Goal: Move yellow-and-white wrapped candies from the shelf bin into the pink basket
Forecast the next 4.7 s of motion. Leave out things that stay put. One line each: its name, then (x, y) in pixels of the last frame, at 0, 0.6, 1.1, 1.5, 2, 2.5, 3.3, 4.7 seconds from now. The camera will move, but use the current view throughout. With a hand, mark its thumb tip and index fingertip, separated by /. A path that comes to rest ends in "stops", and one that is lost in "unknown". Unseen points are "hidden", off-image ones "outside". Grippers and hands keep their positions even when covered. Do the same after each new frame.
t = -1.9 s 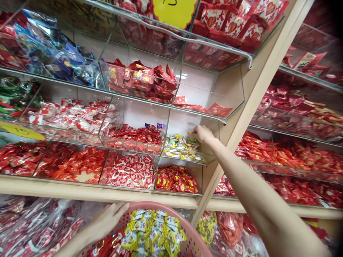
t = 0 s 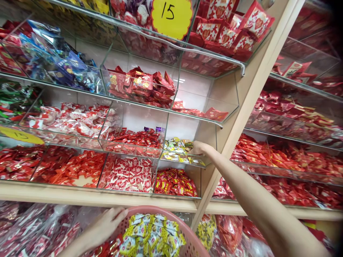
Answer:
right hand: (189, 156)/(193, 154) (194, 151)/(196, 150) (192, 145)/(188, 143) (189, 151)/(186, 150) (186, 143)/(190, 142) (188, 148)/(191, 147) (194, 159)/(186, 152) (187, 161)/(188, 155)

